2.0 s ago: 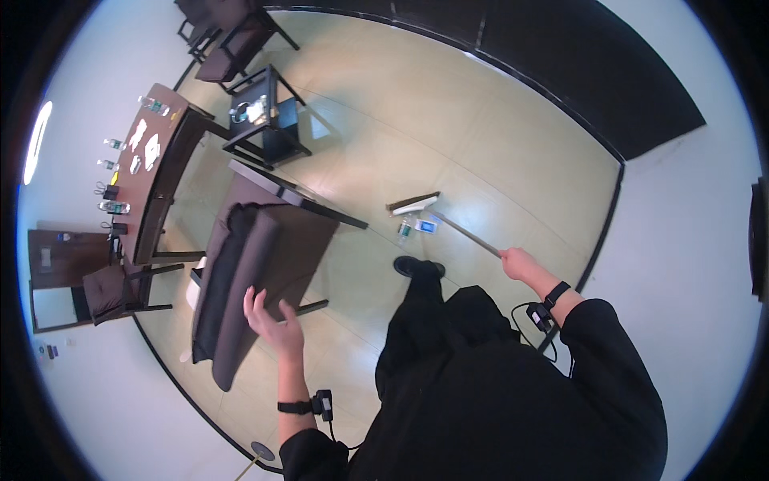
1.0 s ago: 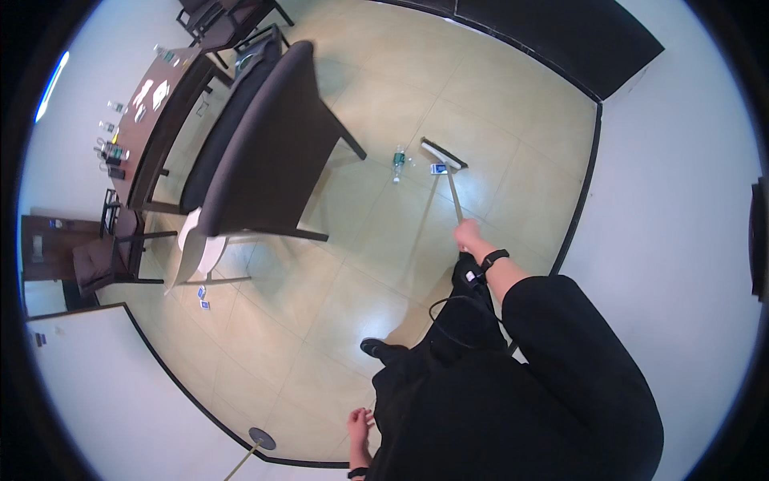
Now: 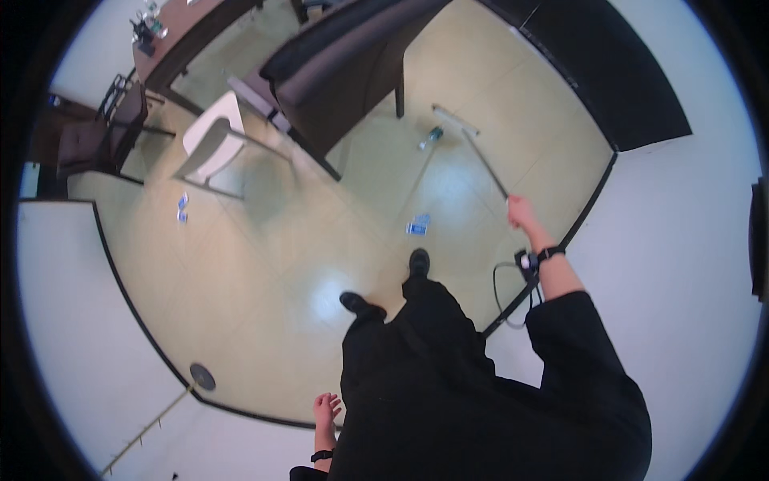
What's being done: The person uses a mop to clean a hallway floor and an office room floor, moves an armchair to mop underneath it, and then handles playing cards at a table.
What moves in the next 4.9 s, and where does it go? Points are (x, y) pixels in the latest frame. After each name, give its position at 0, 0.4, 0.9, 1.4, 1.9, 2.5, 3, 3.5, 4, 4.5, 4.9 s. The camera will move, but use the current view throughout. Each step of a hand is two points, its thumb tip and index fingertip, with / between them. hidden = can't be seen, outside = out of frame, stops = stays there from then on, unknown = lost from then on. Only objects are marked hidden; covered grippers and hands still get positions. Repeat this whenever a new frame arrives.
long-handled broom: (481, 158) (469, 156) (436, 220) (396, 229) (346, 248) (285, 305) (419, 270) (364, 280) (251, 306) (203, 302) (174, 289)
empty green-label plastic bottle: (431, 137) (425, 141) (385, 179) (339, 212) (314, 220) (231, 270) (253, 240) (253, 240) (253, 240) (238, 241) (233, 241)
blue and white card box: (417, 228) (417, 228) (417, 228) (417, 228) (417, 228) (417, 228) (417, 228) (394, 232) (296, 260) (249, 268) (251, 267)
left hand: (327, 394)/(329, 393) (365, 449)/(364, 448) (340, 438)/(343, 437) (280, 426)/(281, 425) (247, 405)/(248, 404) (189, 330)/(192, 329) (189, 368)/(191, 368) (192, 368)/(194, 368) (165, 337)/(167, 336) (182, 346)/(185, 345) (194, 367)/(197, 366)
right hand: (510, 198)/(506, 203) (499, 187)/(496, 183) (474, 253)/(470, 250) (427, 255)/(425, 258) (360, 285)/(356, 287) (304, 347)/(304, 346) (409, 307)/(403, 307) (350, 321)/(345, 325) (255, 335)/(254, 337) (216, 325)/(215, 328) (188, 316)/(188, 321)

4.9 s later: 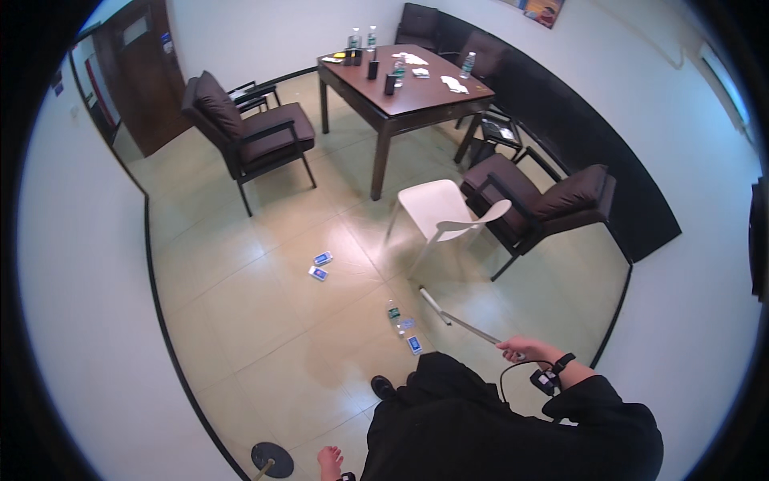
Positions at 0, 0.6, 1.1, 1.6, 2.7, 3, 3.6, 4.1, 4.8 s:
long-handled broom: (466, 326) (389, 246) (358, 181) (337, 136) (380, 137) (367, 137) (356, 174) (328, 208) (369, 155)
small white bottle cap: hidden hidden hidden hidden (365, 149) (365, 149) (348, 180) (331, 213) (334, 227)
left hand: (331, 449)/(332, 448) (308, 416)/(310, 417) (236, 236)/(235, 237) (249, 139)/(248, 134) (254, 133)/(250, 142) stops
right hand: (500, 346)/(505, 349) (422, 278)/(422, 279) (368, 211)/(370, 214) (334, 157)/(335, 158) (380, 144)/(380, 145) (368, 146)/(367, 150) (351, 197)/(354, 203) (306, 226)/(308, 235) (360, 172)/(360, 178)

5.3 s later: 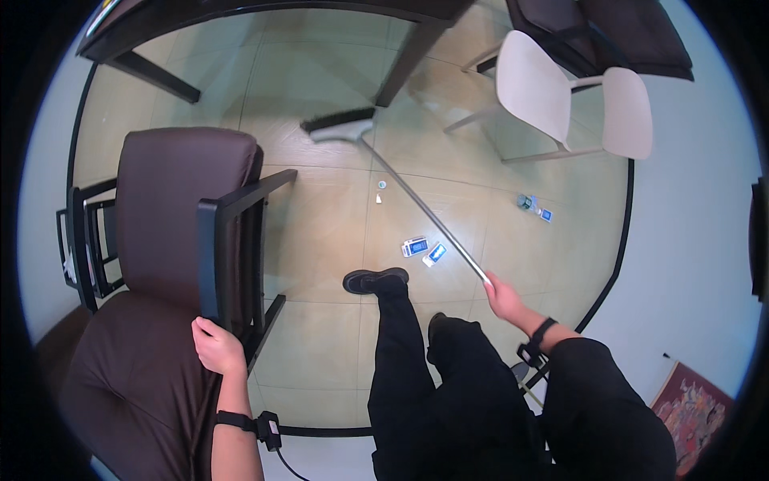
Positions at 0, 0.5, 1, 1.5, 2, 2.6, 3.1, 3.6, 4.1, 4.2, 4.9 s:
long-handled broom: (421, 204) (484, 325) (572, 294) (566, 293) (527, 351) (576, 201) (563, 196) (534, 296) (532, 362) (542, 348) (577, 207)
empty green-label plastic bottle: (526, 203) (526, 203) (526, 203) (525, 207) (462, 234) (395, 200) stops
blue and white card box: (546, 215) (546, 215) (546, 215) (536, 219) (471, 268) (441, 281) stops
blue and white card box: (416, 247) (418, 255) (399, 273) stops
small white bottle cap: (382, 185) (390, 266) stops
left hand: (199, 320)/(201, 323) (202, 336)/(189, 335) (352, 478)/(352, 479) outside (345, 468)/(341, 463) (353, 477)/(352, 477) outside (332, 469)/(329, 467) (345, 450)/(345, 448) (340, 456)/(342, 458) outside
right hand: (488, 287)/(489, 275) (531, 392)/(532, 385) (560, 341)/(555, 341) (553, 328)/(546, 330) (537, 388)/(530, 390) (561, 253)/(556, 247) (548, 253)/(546, 241) (527, 343)/(523, 335) (547, 393)/(541, 386) (558, 384)/(552, 377) (577, 250)/(572, 243)

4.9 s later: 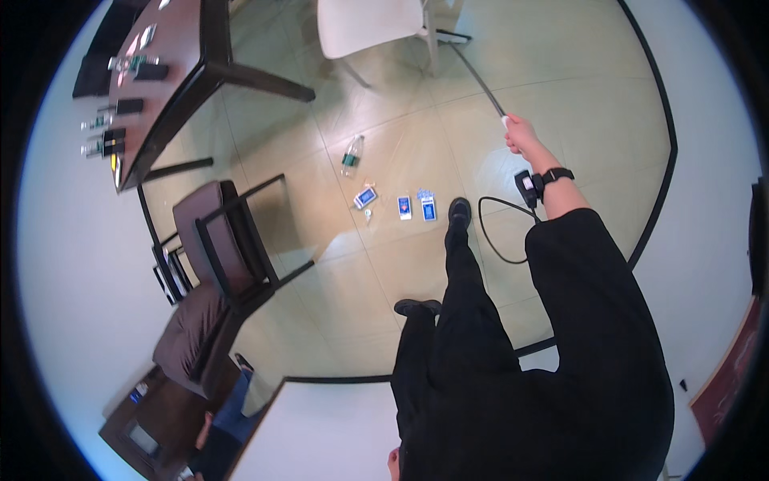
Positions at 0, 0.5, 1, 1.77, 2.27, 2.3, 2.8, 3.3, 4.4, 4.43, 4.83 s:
long-handled broom: (476, 77) (483, 264) (435, 335) (452, 240) (402, 258) (415, 254) (331, 235) (333, 333) (518, 146) (517, 145) (343, 19)
empty green-label plastic bottle: (352, 156) (352, 156) (352, 156) (352, 156) (352, 156) (352, 156) (352, 154) (370, 217) (356, 225) stops
left hand: (399, 445)/(402, 444) (403, 415)/(405, 413) (377, 387)/(380, 386) (81, 290)/(59, 251) (305, 336)/(298, 328) (321, 349)/(315, 342) (336, 388)/(344, 385) (338, 364)/(340, 362) (339, 356)/(342, 354) (341, 356)/(344, 353) (325, 253)/(331, 255)
right hand: (507, 122)/(505, 117) (530, 279)/(526, 278) (506, 300)/(506, 291) (505, 202)/(504, 200) (480, 227)/(476, 228) (481, 228)/(477, 229) (414, 215)/(417, 217) (414, 293)/(418, 293) (442, 94)/(446, 89) (437, 88)/(443, 84) (395, 17)/(419, 16)

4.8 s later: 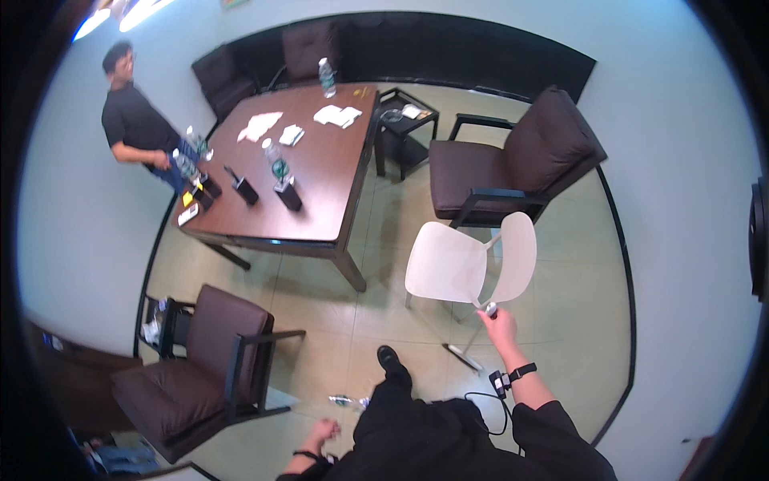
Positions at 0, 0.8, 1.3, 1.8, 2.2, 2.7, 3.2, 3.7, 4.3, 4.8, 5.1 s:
long-handled broom: (473, 340) (467, 284) (470, 283) (458, 285) (434, 267) (434, 267) hidden hidden hidden hidden hidden
pile of playing cards: (346, 117) (346, 117) (346, 117) (346, 117) (346, 117) (346, 117) (346, 117) (345, 126) (354, 136) stops
left hand: (335, 422)/(338, 425) (336, 431)/(337, 433) (344, 428)/(344, 431) (317, 395)/(318, 398) (222, 315)/(226, 317) (212, 290)/(224, 293) (280, 367)/(285, 368) (352, 332)/(357, 338) (354, 161)/(352, 163) (350, 135)/(339, 140) (351, 135)/(341, 140)
right hand: (481, 314)/(492, 316) (459, 269)/(466, 267) (457, 279)/(462, 273) (468, 302)/(487, 284) (442, 330)/(444, 336) (401, 248)/(405, 253) (360, 139)/(369, 128) (343, 130)/(352, 118) (362, 116)/(367, 118) (358, 130)/(360, 130) (354, 130)/(355, 122)

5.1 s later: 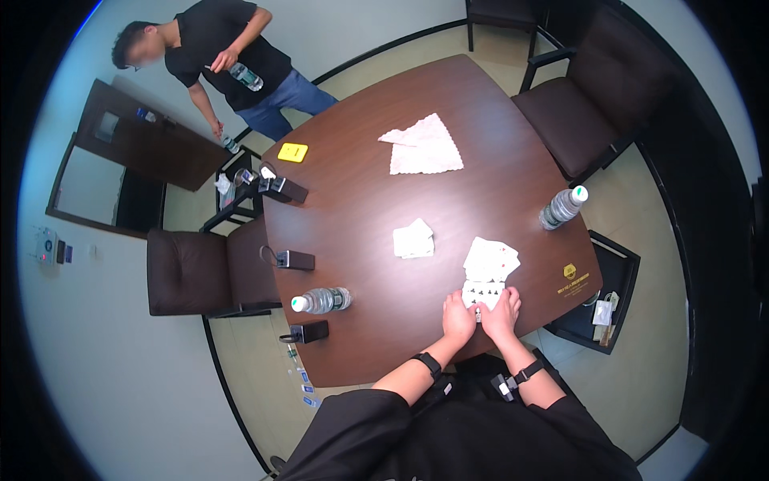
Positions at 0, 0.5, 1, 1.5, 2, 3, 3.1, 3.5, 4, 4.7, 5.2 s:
pile of playing cards: (483, 296) (485, 297) (481, 299) (474, 300) (456, 312) (440, 327) (433, 330) (429, 348) (423, 390) (423, 279) (398, 335)
pile of playing cards: (491, 260) (491, 260) (491, 260) (491, 260) (491, 260) (491, 260) (491, 260) (491, 260) (482, 256) (462, 266) (426, 318)
single playing card: hidden hidden hidden hidden (472, 296) (455, 321) (446, 327) hidden hidden hidden hidden
left hand: (473, 306)/(461, 293) (471, 307)/(460, 292) (458, 301)/(452, 294) (461, 305)/(459, 300) (469, 318)/(458, 301) (428, 317)/(446, 314) (429, 316)/(443, 312) (434, 335)/(438, 336) (434, 395)/(437, 377) (430, 273)/(425, 271) (399, 324)/(412, 321)
right hand: (484, 304)/(505, 292) (493, 294)/(499, 287) (490, 302)/(494, 293) (476, 298)/(481, 291) (455, 322)/(462, 308) (467, 326)/(464, 330) (459, 329)/(456, 335) (464, 321)/(474, 314) (486, 278)/(485, 233) (475, 276)/(468, 254) (424, 337)/(419, 323)

